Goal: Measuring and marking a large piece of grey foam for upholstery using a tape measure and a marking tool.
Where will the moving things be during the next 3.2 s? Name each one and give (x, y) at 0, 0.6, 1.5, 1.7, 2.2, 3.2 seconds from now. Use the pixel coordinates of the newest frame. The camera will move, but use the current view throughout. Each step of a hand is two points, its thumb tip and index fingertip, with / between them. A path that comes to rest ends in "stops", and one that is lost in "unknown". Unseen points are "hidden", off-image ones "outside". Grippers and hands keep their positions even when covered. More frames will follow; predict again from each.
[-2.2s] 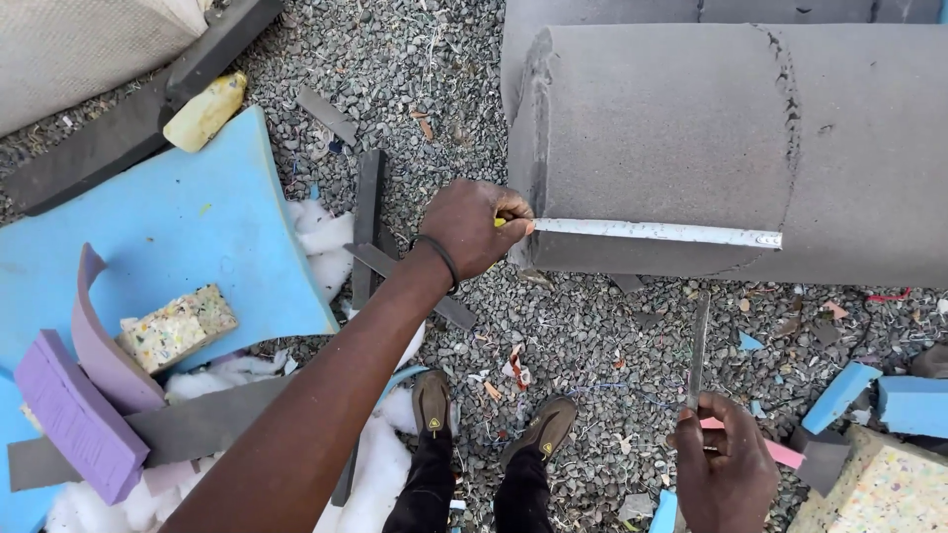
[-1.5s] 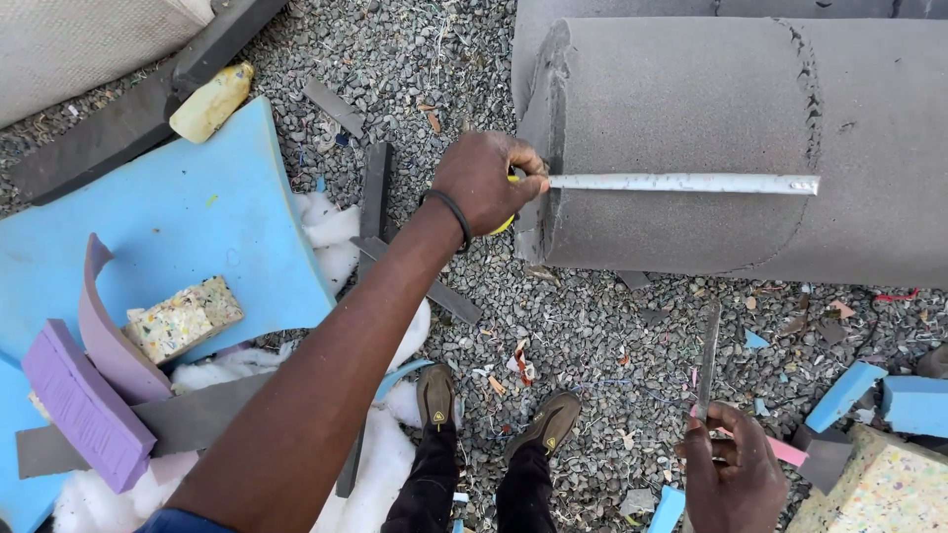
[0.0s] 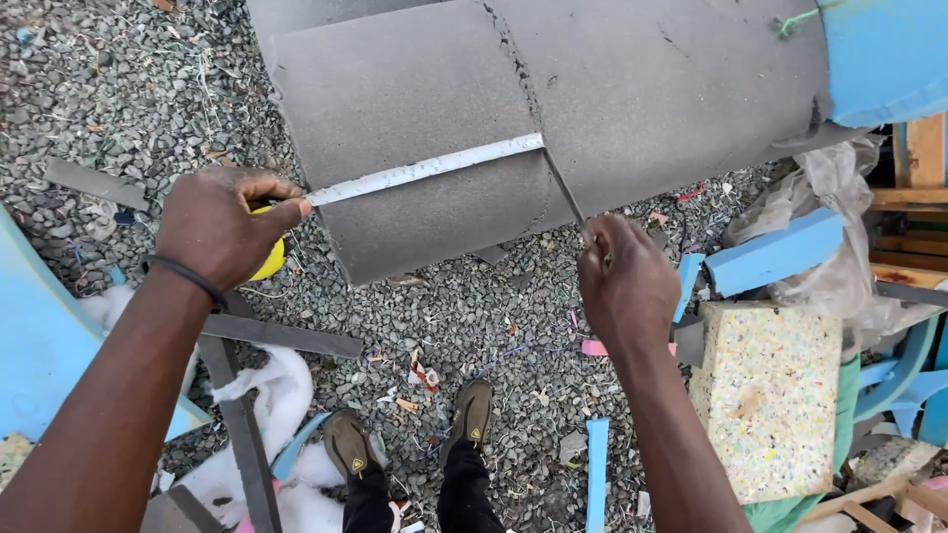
yellow tape measure: (267, 244) (385, 185) (383, 141) (379, 147) (374, 151) (377, 162)
long thin metal blade: (572, 200) (570, 165) (555, 123) (546, 131) (546, 175) (542, 236)
left hand: (298, 201)/(298, 197) (375, 97)/(377, 111) (402, 118)/(372, 140) (403, 116)/(377, 138) stops
right hand: (594, 248)/(585, 232) (585, 214)/(575, 161) (590, 187)/(573, 144) (581, 195)/(560, 152) (571, 239)/(565, 191) (555, 279)/(551, 258)

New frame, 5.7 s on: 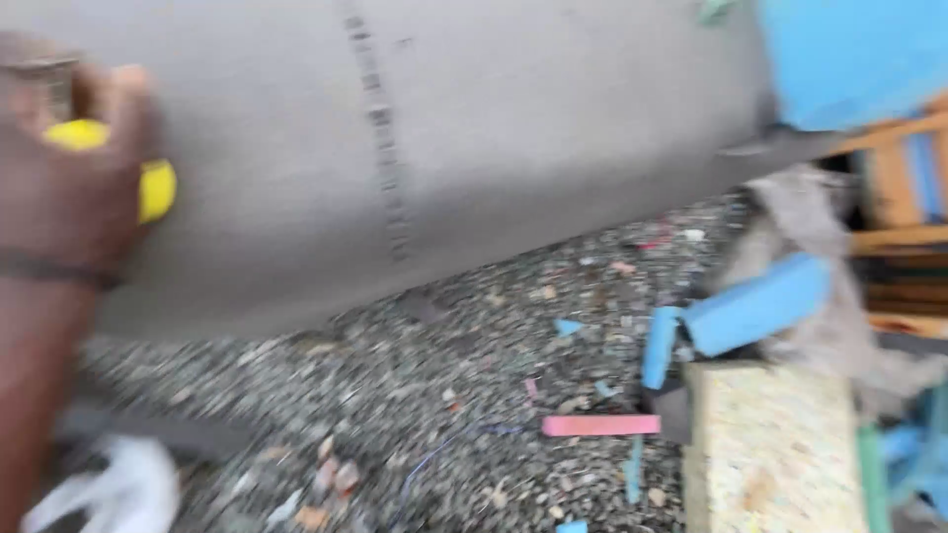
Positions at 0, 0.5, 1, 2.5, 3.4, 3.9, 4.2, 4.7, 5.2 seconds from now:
yellow tape measure: (111, 160) (239, 254) (326, 317) (160, 217) (152, 350) (160, 343) (161, 335) (156, 369) (156, 374)
long thin metal blade: hidden hidden (473, 259) (368, 283) (449, 277) (452, 289) (457, 289) (467, 301) (433, 318)

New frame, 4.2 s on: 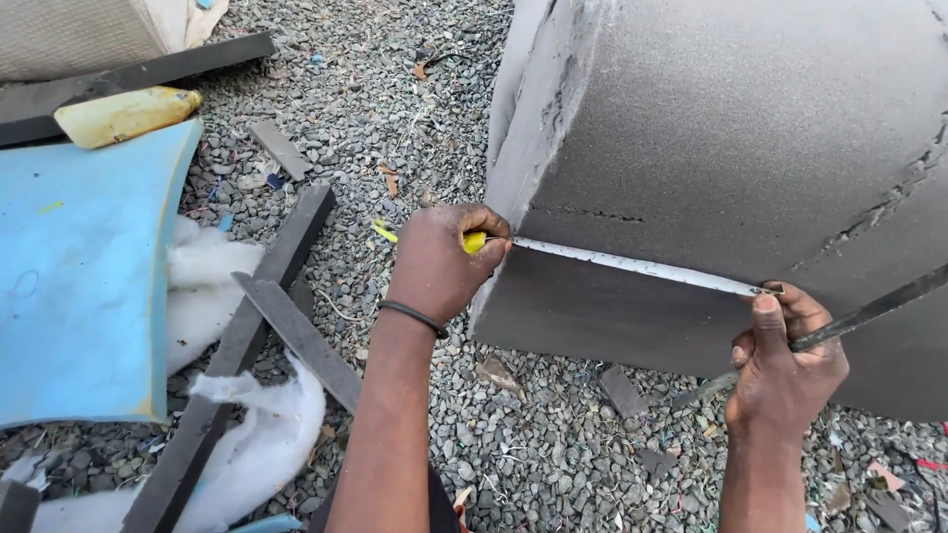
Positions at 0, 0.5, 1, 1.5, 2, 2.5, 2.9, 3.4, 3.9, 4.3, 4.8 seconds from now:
yellow tape measure: (474, 241) (464, 264) (461, 269) (460, 271) (470, 269) (473, 235) (463, 241) (458, 241) (462, 257) stops
long thin metal blade: (844, 324) (873, 339) (771, 358) (747, 356) (764, 334) (745, 427) (716, 452) (678, 453) (730, 459) (678, 439) (672, 432)
left hand: (504, 247)/(505, 240) (495, 252)/(494, 245) (491, 250)/(486, 244) (491, 251)/(485, 250) (494, 251)/(490, 249) (506, 219)/(498, 211) (496, 232)/(497, 227) (495, 238)/(499, 233) (497, 256)/(498, 248) (496, 260)/(500, 253) (498, 263)/(499, 257)
right hand: (764, 294)/(772, 293) (820, 354)/(798, 351) (745, 382)/(762, 366) (748, 355)/(748, 349) (773, 302)/(786, 301) (834, 270)/(829, 276) (775, 298)/(770, 299) (749, 319)/(744, 321) (786, 315)/(785, 316) (734, 322)/(740, 322) (741, 325)/(742, 332)

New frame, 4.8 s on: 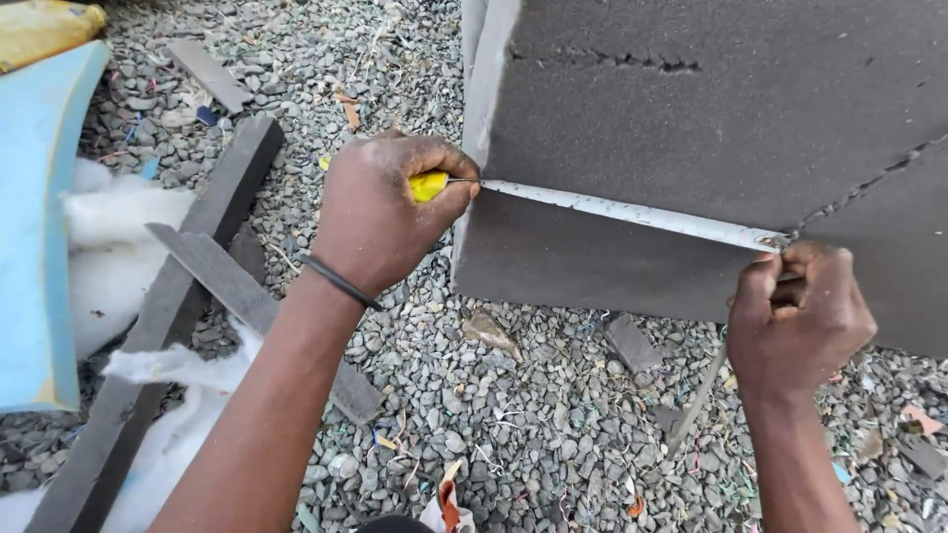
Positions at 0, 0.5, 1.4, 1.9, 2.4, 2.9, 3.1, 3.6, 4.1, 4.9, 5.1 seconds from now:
yellow tape measure: (428, 187) (420, 198) (419, 202) (421, 231) (422, 235) (421, 237) (424, 241) (432, 291) (429, 296) stops
long thin metal blade: (699, 392) (695, 386) (707, 382) (666, 407) (648, 409) (655, 413) (646, 407) (622, 443) (623, 447) (621, 452) hidden
left hand: (472, 184)/(472, 176) (466, 195)/(467, 193) (467, 195)/(465, 191) (467, 224)/(465, 219) (465, 229)/(465, 230) (467, 232)/(461, 234) (466, 237)/(463, 237) (452, 289)/(454, 285) (451, 293)/(453, 289) (446, 295)/(446, 285) (446, 294)/(446, 285)
right hand: (792, 257)/(793, 265) (787, 259)/(784, 268) (777, 251)/(786, 264) (728, 282)/(731, 294) (707, 287)/(706, 296) (717, 286)/(715, 296) (693, 290)/(695, 302) (632, 330)/(637, 331) (628, 322)/(630, 326) (628, 322)/(625, 328) (622, 318)/(622, 322)

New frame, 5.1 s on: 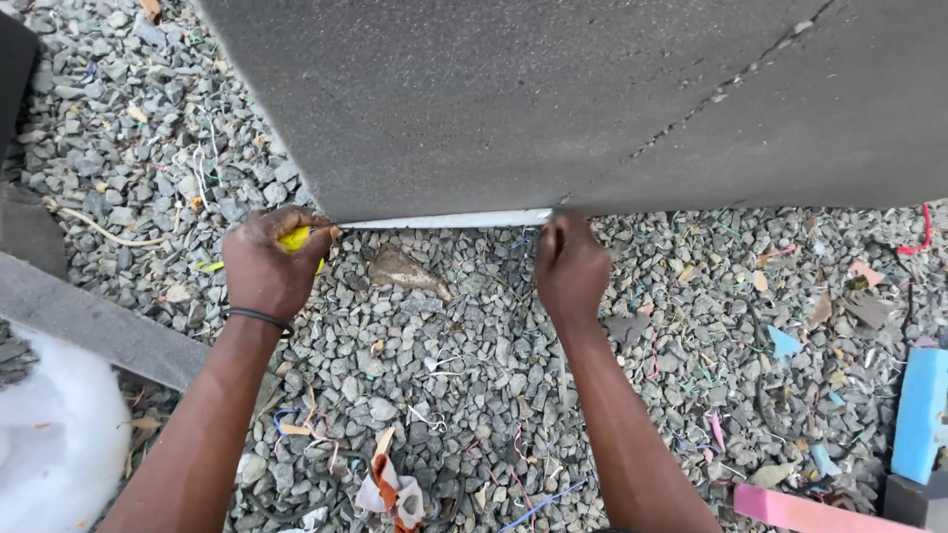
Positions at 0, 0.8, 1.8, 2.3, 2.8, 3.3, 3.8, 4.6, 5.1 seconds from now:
yellow tape measure: (296, 240) (294, 238) (298, 255) (250, 218) (258, 217) (267, 216) (267, 216) (386, 140) (583, 16)
long thin metal blade: hidden hidden hidden (577, 373) (583, 355) (585, 358) hidden hidden (899, 34)
left hand: (330, 233)/(327, 221) (324, 237)/(319, 228) (328, 249)/(328, 240) (294, 210)/(297, 195) (301, 191)/(290, 185) (309, 194)/(296, 193) (311, 191)/(297, 193) unknown
right hand: (551, 226)/(553, 230) (530, 237)/(536, 239) (556, 251)/(559, 255) (583, 209)/(585, 212) (592, 199)/(589, 206) (604, 204)/(601, 213) (602, 200)/(597, 210) (594, 336)/(590, 320) (843, 211)/(882, 161)

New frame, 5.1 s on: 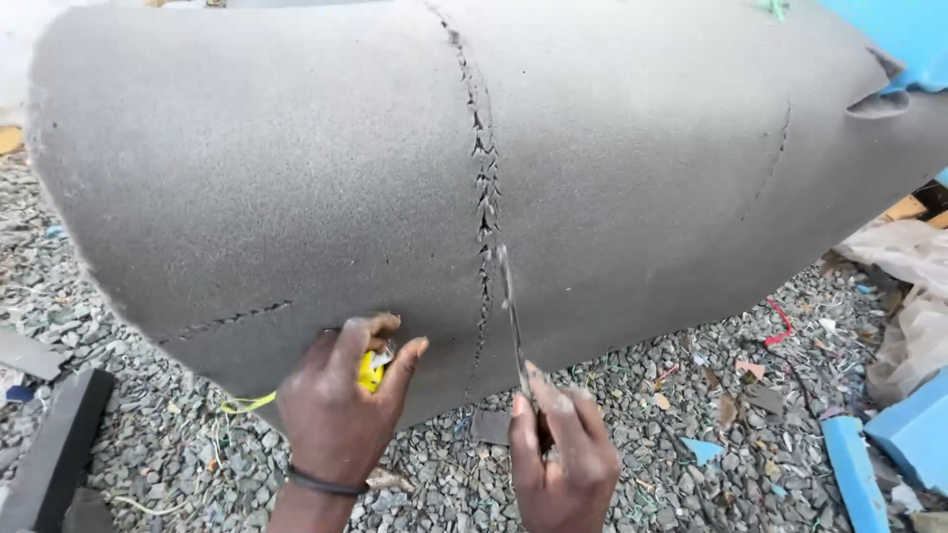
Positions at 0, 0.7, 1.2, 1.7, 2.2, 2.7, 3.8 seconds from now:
yellow tape measure: (373, 369) (383, 358) (382, 355) (382, 355) (385, 353) (385, 352) (402, 340)
long thin metal blade: (514, 326) (520, 345) (505, 376) (497, 404) (490, 418) (493, 441) (491, 418)
left hand: (427, 342)/(391, 322) (416, 326)/(392, 320) (413, 328)/(390, 318) (413, 330)/(392, 322) (417, 334)/(395, 321) (416, 322)/(391, 327) (427, 317)/(396, 321)
right hand: (524, 400)/(532, 374) (529, 414)/(529, 413) (513, 431)/(513, 426) (507, 449)/(505, 441) (504, 460)/(503, 449) (507, 479)/(501, 476) (514, 444)/(507, 436)

